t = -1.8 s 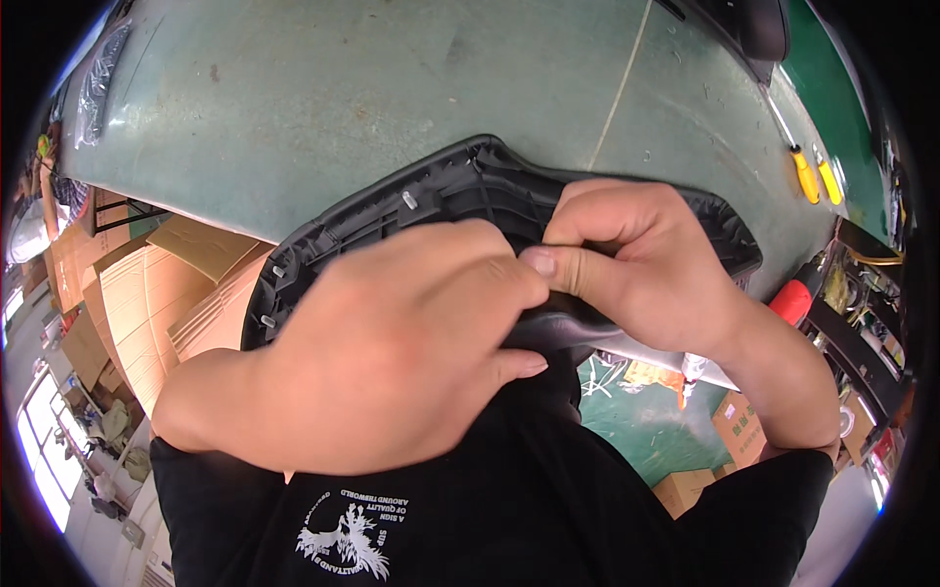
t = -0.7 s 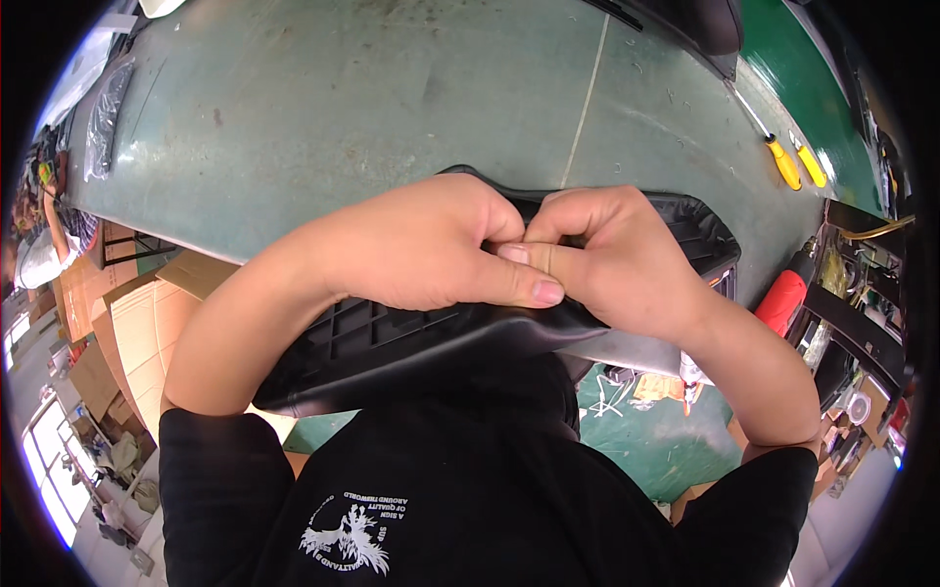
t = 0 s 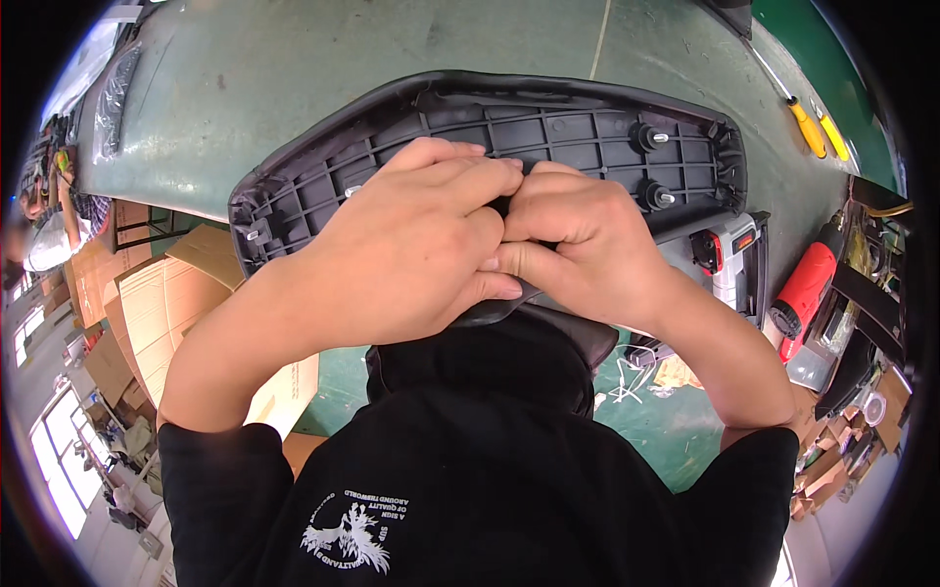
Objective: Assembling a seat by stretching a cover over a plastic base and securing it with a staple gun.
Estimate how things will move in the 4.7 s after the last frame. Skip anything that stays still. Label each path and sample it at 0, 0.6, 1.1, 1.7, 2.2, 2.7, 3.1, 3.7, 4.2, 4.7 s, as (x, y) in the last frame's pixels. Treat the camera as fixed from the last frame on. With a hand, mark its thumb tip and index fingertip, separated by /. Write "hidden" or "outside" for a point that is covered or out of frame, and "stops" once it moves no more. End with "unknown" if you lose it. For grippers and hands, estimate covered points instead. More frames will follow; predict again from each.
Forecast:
black seat base with cover: (492, 169) (483, 186) (507, 146) (458, 166) (444, 162) (441, 177) (467, 175) (487, 159) (423, 193) (434, 174)
gray and red pneumatic staple gun: (730, 258) (730, 258) (730, 258) (739, 258) (647, 370) (611, 318) (616, 307) (743, 310) (739, 308) (741, 323)
left hand: (490, 296)/(465, 256) (500, 291)/(495, 271) (509, 235)/(490, 217) (523, 242)/(512, 231) (524, 227)/(510, 220) (526, 232)/(524, 221) (519, 236)/(526, 221) (507, 247)/(483, 231) (464, 158)/(438, 122) (412, 105)/(397, 51)
right hand: (486, 260)/(506, 254) (545, 260)/(547, 245) (585, 167)/(586, 148) (732, 293)/(762, 243) (619, 383)/(610, 346) (605, 344)/(595, 335) (611, 337)/(633, 355) (728, 336)/(737, 334) (713, 327)/(716, 323) (714, 342)/(710, 326)

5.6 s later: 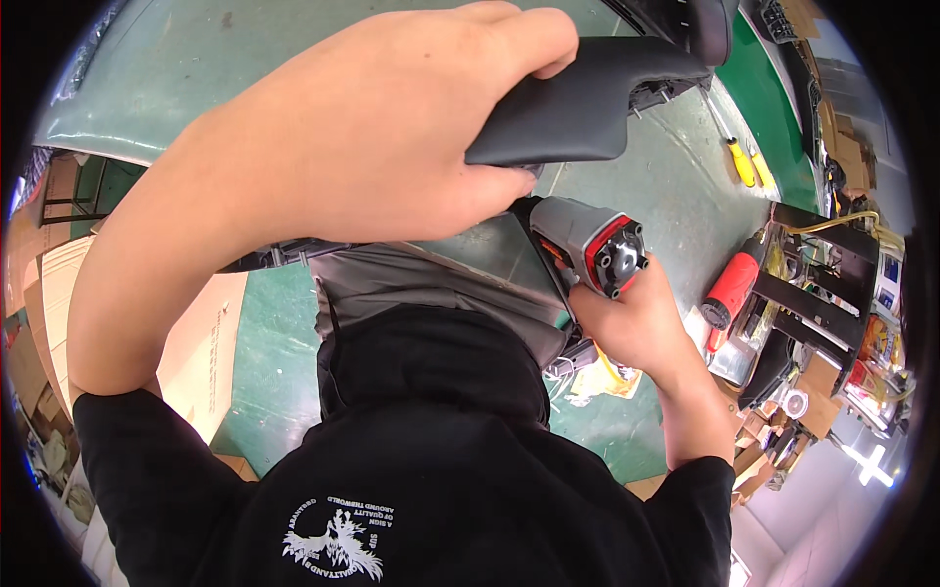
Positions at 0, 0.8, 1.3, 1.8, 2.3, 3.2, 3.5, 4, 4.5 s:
black seat base with cover: (492, 132) (489, 153) (489, 151) (501, 131) (492, 145) (490, 130) (492, 127) (497, 116) (523, 114)
gray and red pneumatic staple gun: (592, 261) (595, 288) (556, 236) (659, 283) (682, 283) stops
left hand: (514, 174)/(524, 84) (525, 185)/(516, 82) (502, 154)/(517, 72) (433, 72)/(530, 15) (420, 34)/(487, 22) (436, 226)/(437, 198) (446, 227)/(434, 190) (446, 181)/(457, 143) (456, 151)/(463, 130)
right hand: (575, 293)/(569, 277) (578, 317)/(561, 291) (544, 273)/(538, 269) (648, 302)/(655, 280) (558, 284)/(559, 258) (480, 214)/(490, 193) (478, 188)/(498, 183) (470, 171)/(486, 172) (481, 149)/(499, 153)

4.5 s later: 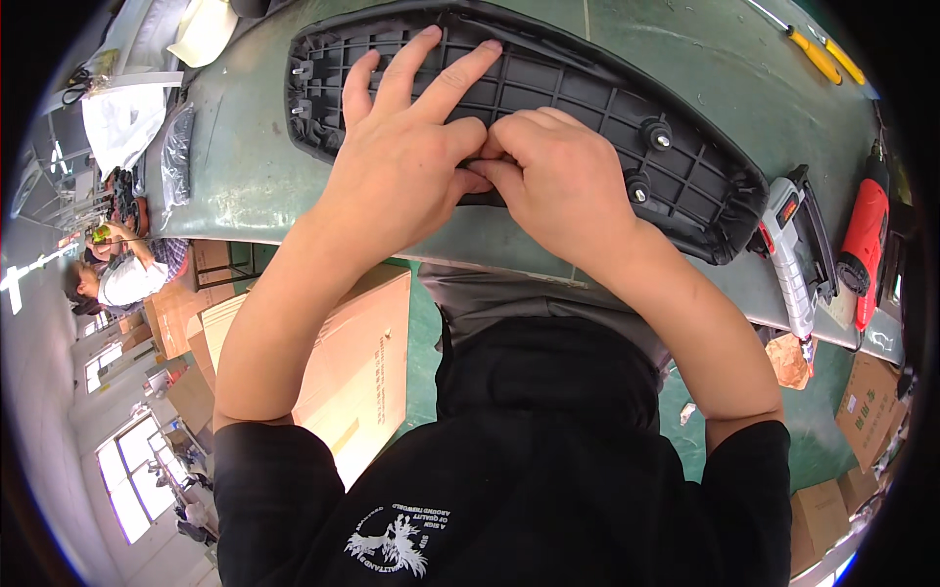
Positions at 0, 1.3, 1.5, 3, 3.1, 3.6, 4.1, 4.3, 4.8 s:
black seat base with cover: (514, 110) (489, 73) (486, 67) (476, 66) (472, 63) (467, 61) (447, 60) (447, 57) (458, 14)
gray and red pneumatic staple gun: (793, 242) (788, 233) (775, 234) (589, 157) (551, 157) (514, 138) (489, 123) (587, 148) (616, 196)
left hand: (468, 172)/(459, 153) (459, 127)/(457, 128) (463, 119)/(461, 123) (467, 109)/(459, 106) (460, 109)/(458, 104) (435, 108)/(439, 101) (403, 105)/(421, 88) (379, 79)/(409, 46) (399, 32)/outside
right hand: (484, 162)/(500, 160) (776, 296)/(793, 237) (769, 266)/(779, 226) (575, 197)/(569, 190) (543, 190)/(544, 193) (506, 169)/(524, 185) (498, 160)/(511, 178) (574, 187)/(584, 204) (601, 238)/(591, 211)

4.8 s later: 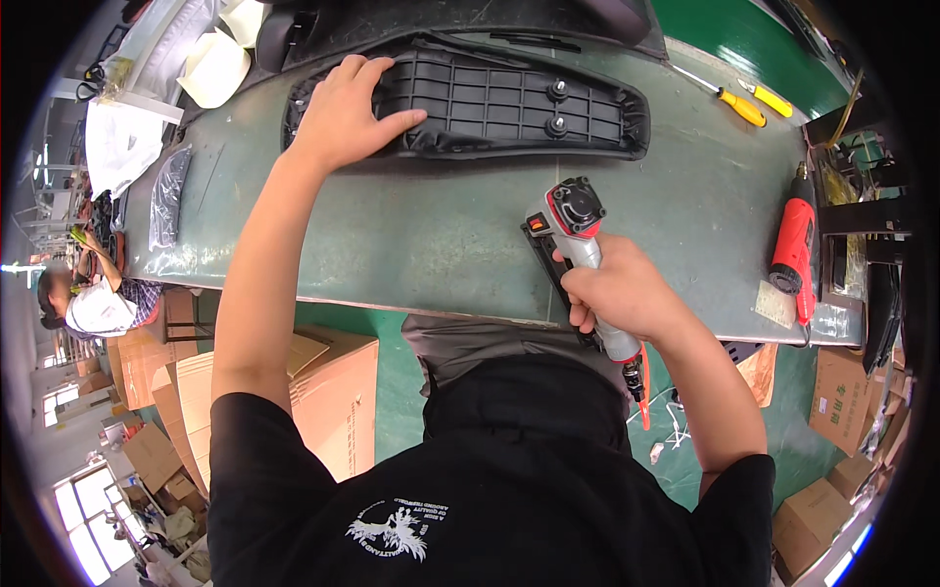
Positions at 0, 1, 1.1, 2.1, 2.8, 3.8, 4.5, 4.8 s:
black seat base with cover: (458, 103) (442, 201) (439, 202) (457, 191) (474, 181) (448, 189) (478, 154) (468, 183)
gray and red pneumatic staple gun: (579, 249) (557, 258) (555, 257) (613, 236) (631, 252) (561, 207) (709, 253) (712, 266)
left hand: (411, 113)/(382, 60) (462, 162)/(452, 125) (456, 166)/(446, 130) (444, 161)/(444, 107) (437, 154)/(440, 99) (450, 154)/(442, 104) (418, 111)/(398, 90) (414, 149)/(404, 143)
right hand: (569, 282)/(559, 265) (559, 297)/(540, 280) (557, 295)/(539, 279) (617, 273)/(597, 255) (629, 289)/(608, 268) (565, 242)/(563, 237) (684, 281)/(710, 248) (650, 292)/(670, 260)

